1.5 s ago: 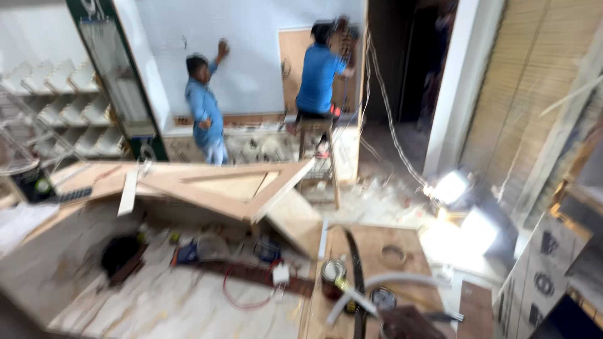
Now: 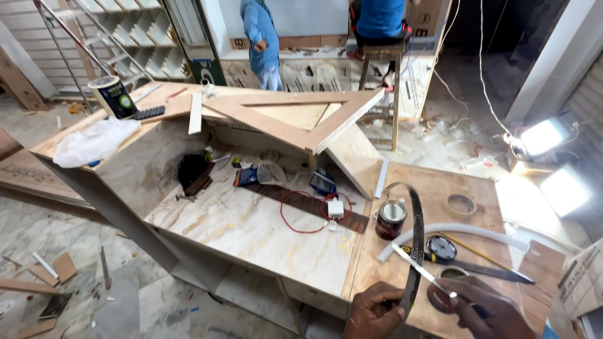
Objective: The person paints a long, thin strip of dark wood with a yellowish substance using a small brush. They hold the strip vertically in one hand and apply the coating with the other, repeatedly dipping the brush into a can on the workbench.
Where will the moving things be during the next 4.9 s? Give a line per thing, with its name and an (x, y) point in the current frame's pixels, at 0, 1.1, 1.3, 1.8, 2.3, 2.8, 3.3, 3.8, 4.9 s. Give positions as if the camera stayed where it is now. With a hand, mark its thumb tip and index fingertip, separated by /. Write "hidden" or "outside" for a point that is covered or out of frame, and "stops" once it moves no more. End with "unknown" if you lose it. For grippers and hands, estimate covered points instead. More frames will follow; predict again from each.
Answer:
long thin dark wood strip: (416, 264) (429, 272) (423, 271) (417, 272) (436, 312) (453, 321) (440, 320) (415, 318) (399, 318)
small flat white glue applicator: (424, 273) (437, 266) (421, 272) (441, 337) (448, 318) outside (456, 297) (412, 321) (401, 325)
left hand: (401, 311)/(405, 294) (418, 305)/(420, 287) (413, 304)/(417, 286) (402, 316)/(408, 294) outside/(429, 324) outside outside outside/(406, 333) outside/(391, 333)
right hand: (455, 297)/(444, 275) (471, 297)/(454, 275) (452, 301)/(440, 278) outside outside/(469, 331) outside (487, 337)/(475, 311) outside/(426, 334) outside/(414, 336)

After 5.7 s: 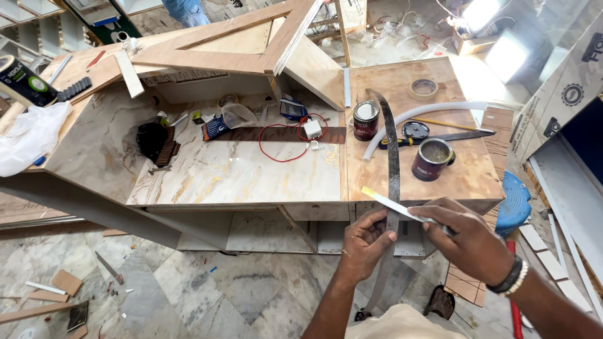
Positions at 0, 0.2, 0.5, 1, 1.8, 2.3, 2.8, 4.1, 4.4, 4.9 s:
long thin dark wood strip: (394, 193) (396, 193) (381, 197) (386, 195) (389, 191) (384, 186) (387, 185) (399, 184) (399, 178) (422, 157)
small flat white glue applicator: (398, 207) (401, 210) (410, 244) (392, 217) (395, 200) (403, 240) (386, 209) (418, 234) (433, 202) (428, 165)
left hand: (396, 235)/(393, 211) (394, 246)/(389, 213) (380, 236)/(378, 219) (384, 235)/(382, 220) (387, 235)/(385, 216) (380, 231)/(379, 214) (385, 229)/(384, 216) (393, 226)/(392, 206) (398, 225)/(396, 209) (418, 215)/(416, 200)
right hand: (426, 227)/(413, 209) (420, 235)/(413, 215) (429, 262)/(422, 243) (419, 234)/(407, 216) (423, 221)/(410, 204) (420, 256)/(414, 237) (418, 225)/(404, 207) (434, 255)/(431, 238) (455, 229)/(449, 211) (460, 189)/(446, 171)

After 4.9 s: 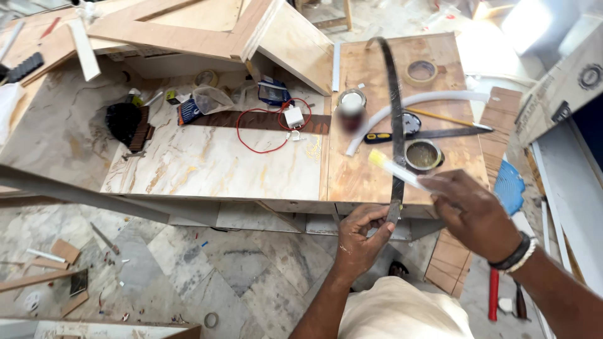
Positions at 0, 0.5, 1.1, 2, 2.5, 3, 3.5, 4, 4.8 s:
long thin dark wood strip: (399, 160) (411, 150) (392, 153) (395, 157) (401, 152) (411, 153) (403, 154) (402, 158) (400, 172)
small flat white glue applicator: (402, 173) (404, 173) (447, 149) (445, 162) (450, 174) (452, 191) (463, 206) (413, 183) (415, 173)
left hand: (392, 225)/(390, 208) (412, 212)/(408, 196) (407, 206)/(400, 192) (404, 200)/(400, 189) (412, 201)/(406, 191) (421, 210)/(415, 191) (414, 210)/(409, 198) (411, 214)/(405, 201) (402, 229)/(400, 218)
right hand: (436, 202)/(421, 182) (447, 184)/(429, 170) (459, 144)/(452, 147) (465, 178)/(453, 178) (467, 187)/(454, 179) (477, 208)/(465, 190) (490, 213)/(475, 208) (440, 190)/(424, 177) (433, 185)/(421, 174)

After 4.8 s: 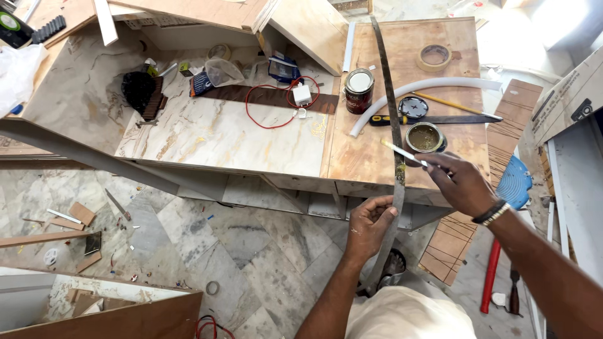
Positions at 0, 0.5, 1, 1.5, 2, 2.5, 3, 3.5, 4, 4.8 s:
long thin dark wood strip: (399, 155) (392, 152) (412, 150) (413, 158) (419, 162) (415, 165) (419, 162) (421, 163) (415, 160) (406, 170)
small flat white glue applicator: (413, 157) (407, 189) (426, 151) (430, 202) (433, 170) (435, 215) (434, 179) (440, 219) (434, 175) (443, 243)
left hand: (395, 210)/(395, 200) (398, 214)/(393, 196) (417, 214)/(412, 206) (423, 225)/(416, 206) (429, 239)/(422, 223) (424, 241)/(419, 220) (427, 239)/(425, 230) (433, 249)/(425, 219) (427, 240)/(422, 224) (414, 248)/(409, 234)
right hand: (429, 170)/(419, 158) (420, 209)/(415, 193) (450, 169)/(437, 157) (443, 220)/(437, 203) (454, 188)/(443, 176) (447, 235)/(441, 217) (460, 198)/(446, 187) (454, 241)/(447, 223) (458, 192)/(444, 180) (463, 258)/(453, 242)

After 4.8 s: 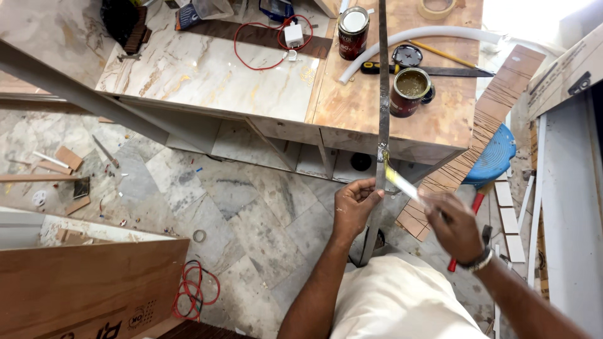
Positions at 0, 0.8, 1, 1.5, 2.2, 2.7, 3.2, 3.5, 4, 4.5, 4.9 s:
long thin dark wood strip: (384, 117) (392, 123) (386, 124) (380, 132) (381, 131) (376, 133) (380, 136) (383, 128) (376, 137) stops
small flat white glue applicator: (410, 189) (400, 179) (404, 215) (389, 171) (418, 217) (385, 153) (384, 202) (395, 199) (372, 189) (397, 192) (384, 191)
left hand: (382, 193)/(379, 181) (391, 208)/(390, 190) (385, 209)/(385, 191) (381, 205)/(382, 197) (375, 215)/(374, 199) (371, 213)/(370, 200) (376, 213)/(375, 196) (377, 213)/(372, 193) (372, 218)/(366, 192) (374, 213)/(371, 198) (380, 209)/(377, 196)
right hand: (426, 204)/(419, 188) (407, 199)/(406, 182) (417, 233)/(413, 218) (407, 181)/(397, 170) (420, 229)/(415, 219) (385, 168)/(380, 159) (388, 222)/(388, 202) (408, 221)/(403, 202) (393, 209)/(383, 190) (416, 214)/(406, 196) (416, 203)/(397, 187)

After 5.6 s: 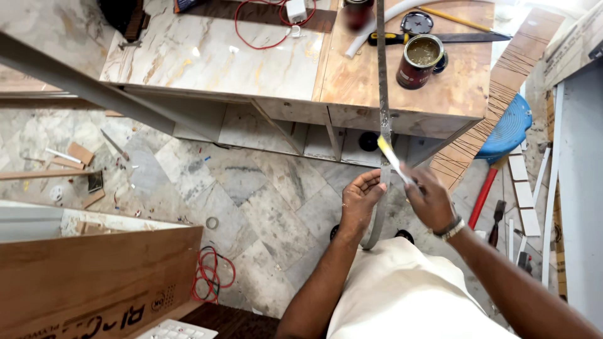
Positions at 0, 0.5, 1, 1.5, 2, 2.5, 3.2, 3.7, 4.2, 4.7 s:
long thin dark wood strip: (384, 111) (392, 107) (391, 116) (395, 132) (398, 130) (394, 140) (393, 135) stops
small flat white glue applicator: (397, 164) (408, 126) (390, 172) (419, 209) (411, 165) (408, 204) (407, 174) (402, 193) (419, 227) (411, 174)
left hand: (384, 188)/(382, 172) (386, 198)/(380, 180) (394, 199)/(379, 179) (400, 212)/(384, 194) (400, 218)/(389, 198) (393, 215)/(383, 195) (390, 212)/(381, 194) (398, 231)/(400, 216) (391, 232)/(388, 210) (403, 225)/(403, 208)
right hand: (408, 186)/(403, 167) (432, 148)/(419, 133) (423, 180)/(405, 169) (447, 229)/(434, 212) (439, 179)/(422, 166) (421, 225)/(416, 207) (413, 187)/(407, 176) (406, 209)/(406, 194) (437, 246)/(429, 232) (441, 185)/(423, 175)

